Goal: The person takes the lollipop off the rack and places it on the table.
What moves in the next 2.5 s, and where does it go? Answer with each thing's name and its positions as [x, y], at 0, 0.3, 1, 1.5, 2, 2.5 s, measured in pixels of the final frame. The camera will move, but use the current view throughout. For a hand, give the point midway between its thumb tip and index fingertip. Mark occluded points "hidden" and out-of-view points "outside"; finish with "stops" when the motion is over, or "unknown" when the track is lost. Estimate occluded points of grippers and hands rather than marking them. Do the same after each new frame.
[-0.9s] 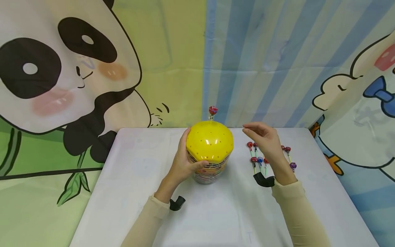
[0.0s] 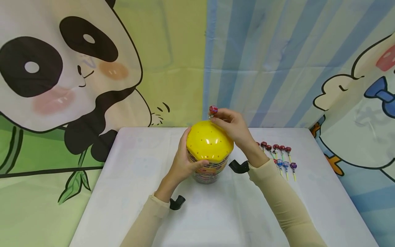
dark red lollipop: [213, 111] [215, 109] [249, 127] [261, 157] [259, 177] [258, 178]
right hand: [210, 117] [211, 115] [246, 134] [260, 163] [260, 185] [258, 186]

